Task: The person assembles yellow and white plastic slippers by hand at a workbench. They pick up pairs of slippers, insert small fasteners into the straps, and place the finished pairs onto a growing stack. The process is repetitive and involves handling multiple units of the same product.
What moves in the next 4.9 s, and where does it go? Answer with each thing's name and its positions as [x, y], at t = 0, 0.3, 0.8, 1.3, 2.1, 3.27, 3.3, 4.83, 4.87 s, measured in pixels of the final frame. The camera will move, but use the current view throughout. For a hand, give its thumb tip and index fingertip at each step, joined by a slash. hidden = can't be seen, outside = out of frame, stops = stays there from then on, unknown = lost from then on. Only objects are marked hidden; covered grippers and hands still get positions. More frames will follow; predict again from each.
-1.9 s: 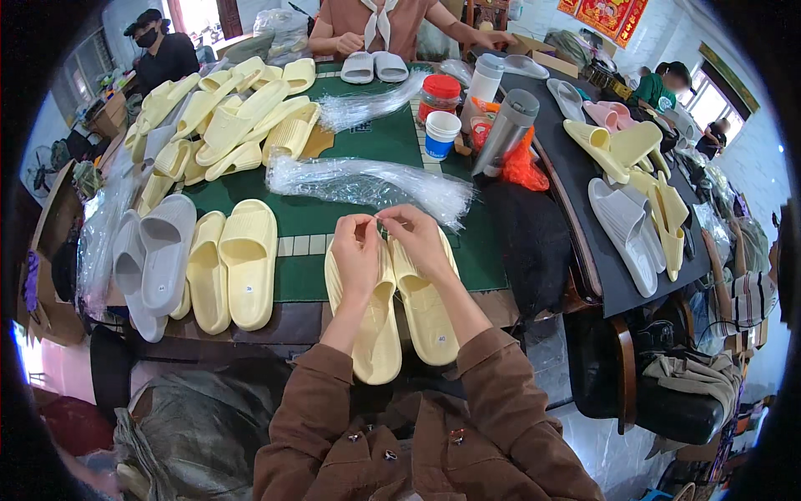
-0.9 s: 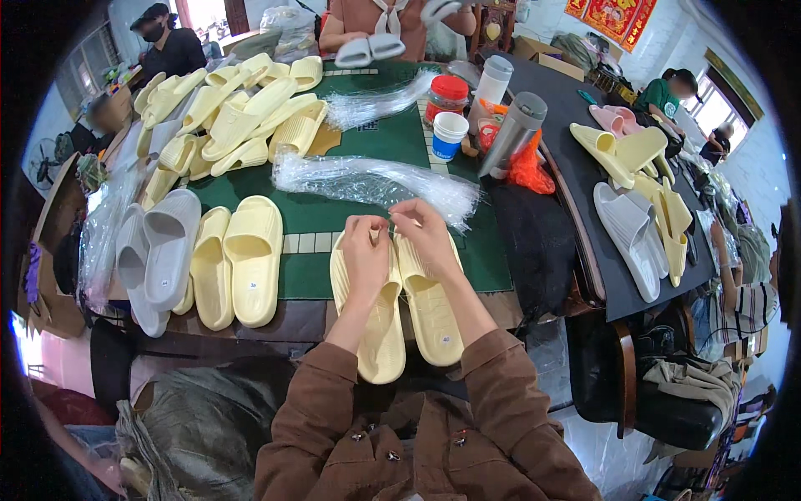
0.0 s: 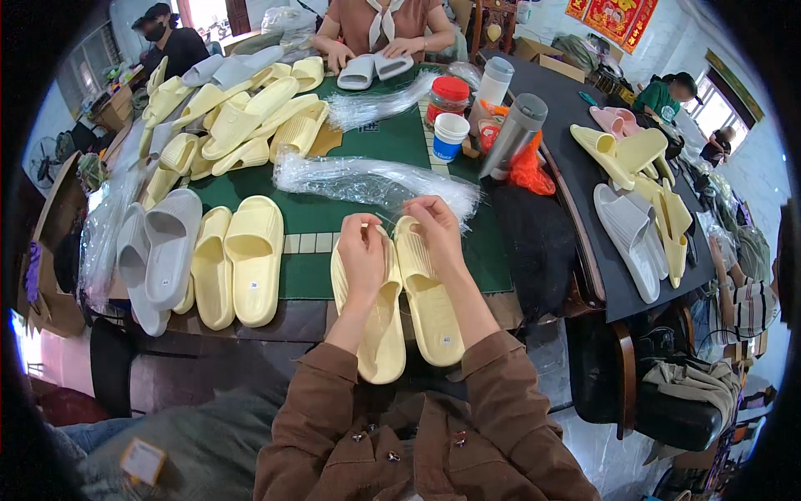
grey-white slipper (left foot): [627, 242] [627, 242] [627, 242] [627, 242] [627, 242] [613, 232] [612, 232] [595, 271] [591, 270]
grey-white slipper (right foot): [651, 237] [651, 237] [651, 237] [651, 237] [651, 237] [644, 230] [643, 230] [633, 254] [630, 252]
left hand: [374, 227]/[378, 219] [387, 228]/[377, 204] [384, 229]/[376, 200] [379, 228]/[380, 204] [376, 215]/[384, 204] [385, 226]/[390, 225] [385, 226]/[390, 225] [387, 305]/[394, 296] [385, 313]/[392, 301]
right hand: [411, 207]/[412, 204] [418, 196]/[416, 195] [496, 174]/[492, 175] [545, 242]/[553, 240] [448, 298]/[459, 270] [638, 228]/[642, 222] [637, 228]/[641, 222] [623, 252]/[625, 245] [621, 251]/[623, 244]

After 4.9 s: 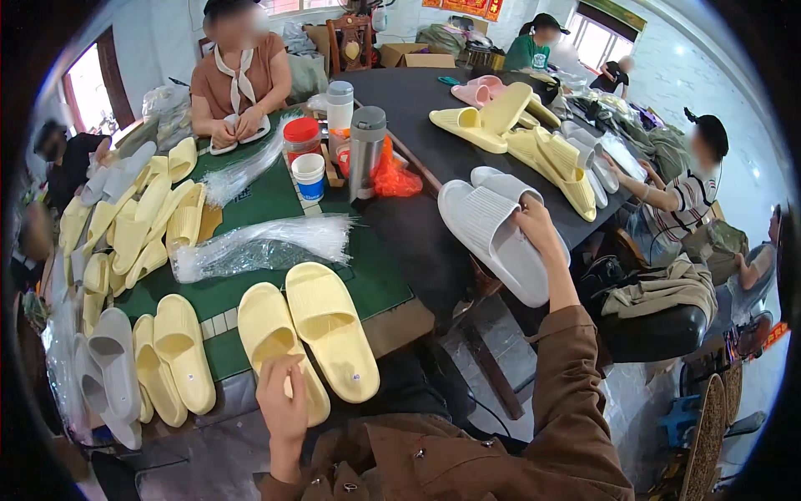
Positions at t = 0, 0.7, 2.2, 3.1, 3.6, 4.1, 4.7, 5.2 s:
yellow slipper (left foot): [278, 348] [273, 345] [118, 369] stops
yellow slipper (right foot): [332, 331] [337, 324] [161, 341] stops
grey-white slipper (left foot): [493, 242] [502, 235] [504, 234] [488, 243] [345, 367] [288, 368] [289, 365] [266, 358]
grey-white slipper (right foot): [521, 210] [515, 196] [514, 194] [503, 202] [325, 314] [319, 326] [323, 332] [303, 334]
left hand: [295, 366]/[296, 353] [338, 347]/[312, 322] [159, 359]/[141, 343] [290, 346]/[278, 326] [274, 350]/[247, 325] [256, 351]/[246, 331] [293, 353]/[270, 325] [271, 341]/[257, 319]
right hand: [516, 211]/[518, 204] [526, 211]/[522, 201] [525, 209]/[523, 199] [523, 219]/[517, 208] [397, 318]/[377, 300] [324, 336]/[320, 312] [368, 320]/[369, 294] [376, 310]/[368, 298]

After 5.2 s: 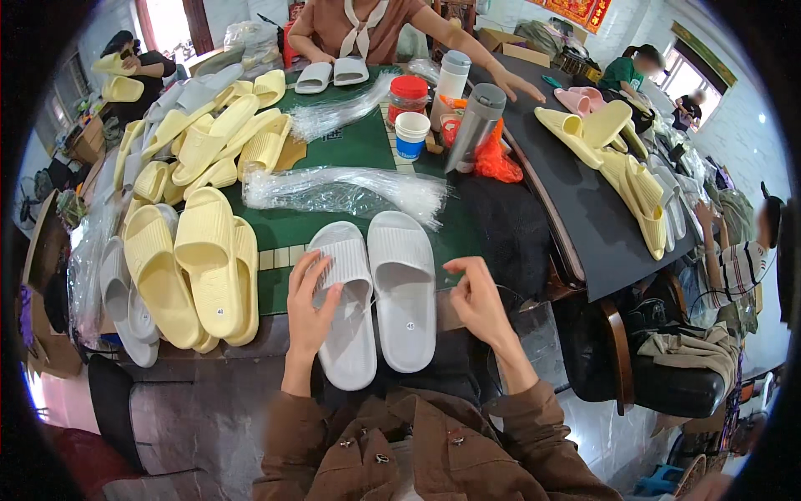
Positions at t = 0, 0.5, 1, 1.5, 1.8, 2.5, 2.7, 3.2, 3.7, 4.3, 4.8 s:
thin clear plastic loop fastener: hidden hidden hidden hidden hidden [425, 198] [402, 213] [348, 362] [372, 362] [380, 360] [389, 341]
left hand: [337, 287]/[327, 260] [333, 289]/[326, 262] [336, 289]/[328, 262] [336, 288]/[328, 262] [342, 291]/[334, 263] [348, 293]/[337, 264] [335, 297]/[321, 268] [345, 310]/[353, 289] [384, 373]/[386, 358] [300, 336]/[303, 326] [387, 373]/[397, 376]
right hand: [455, 284]/[450, 269] [389, 138]/[365, 142] [461, 190]/[456, 187] [442, 221]/[443, 220] [431, 214]/[434, 211] [431, 200]/[433, 198] [416, 225]/[414, 221] [385, 372]/[382, 373] [413, 353]/[407, 351] [496, 328]/[496, 327] [408, 330]/[392, 314]

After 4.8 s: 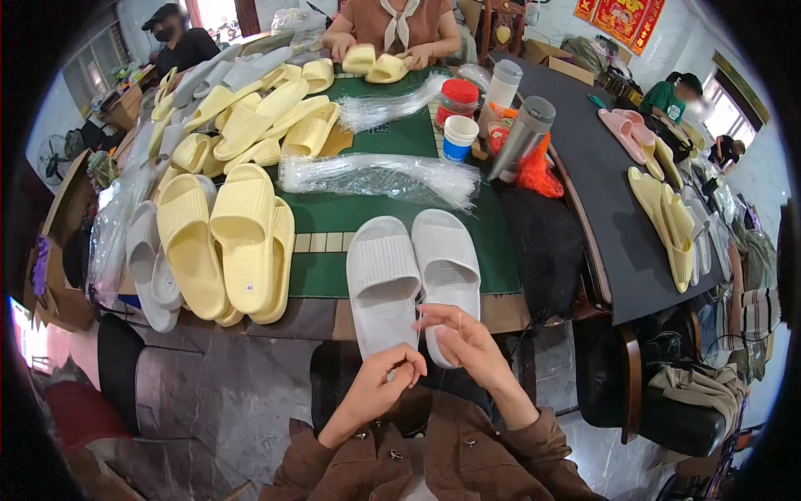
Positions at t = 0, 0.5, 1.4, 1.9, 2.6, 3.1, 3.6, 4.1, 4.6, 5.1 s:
thin clear plastic loop fastener: [417, 338] [408, 330] [407, 314] [416, 302] [424, 284] [421, 283] hidden hidden hidden [404, 209]
left hand: [410, 369]/[420, 374] [398, 348]/[407, 345] [369, 341]/[376, 324] [383, 331]/[382, 303] [407, 313]/[391, 281] [423, 306]/[395, 274] [433, 312]/[404, 279] [434, 295]/[410, 282] [431, 292]/[410, 289] [436, 291]/[412, 290]
right hand: [438, 329]/[424, 311] [416, 321]/[411, 321] [450, 309]/[449, 292] [468, 302]/[462, 280] [463, 306]/[461, 287] [454, 288]/[447, 279] [428, 274]/[431, 267] [433, 266]/[431, 257] [445, 285]/[441, 271] [404, 204]/[406, 195]

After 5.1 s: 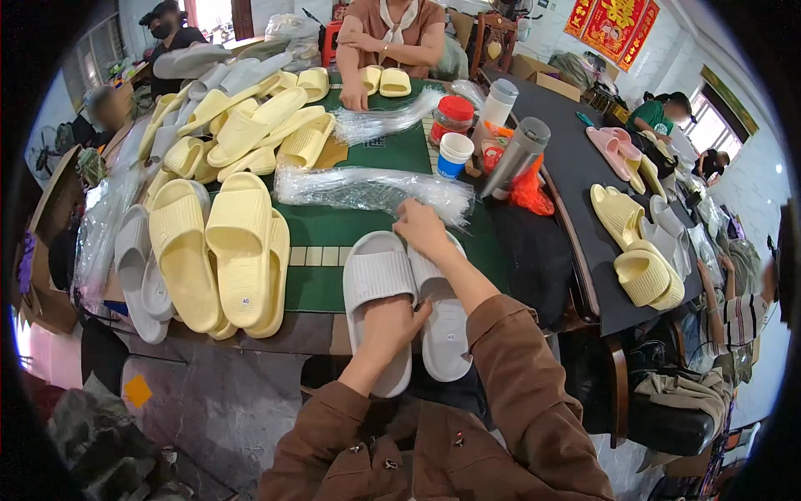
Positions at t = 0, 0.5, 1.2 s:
left hand: [431, 306]/[406, 305] [429, 302]/[406, 294] [402, 278]/[398, 254]
right hand: [400, 219]/[402, 210] [399, 223]/[396, 223] [415, 216]/[410, 218]

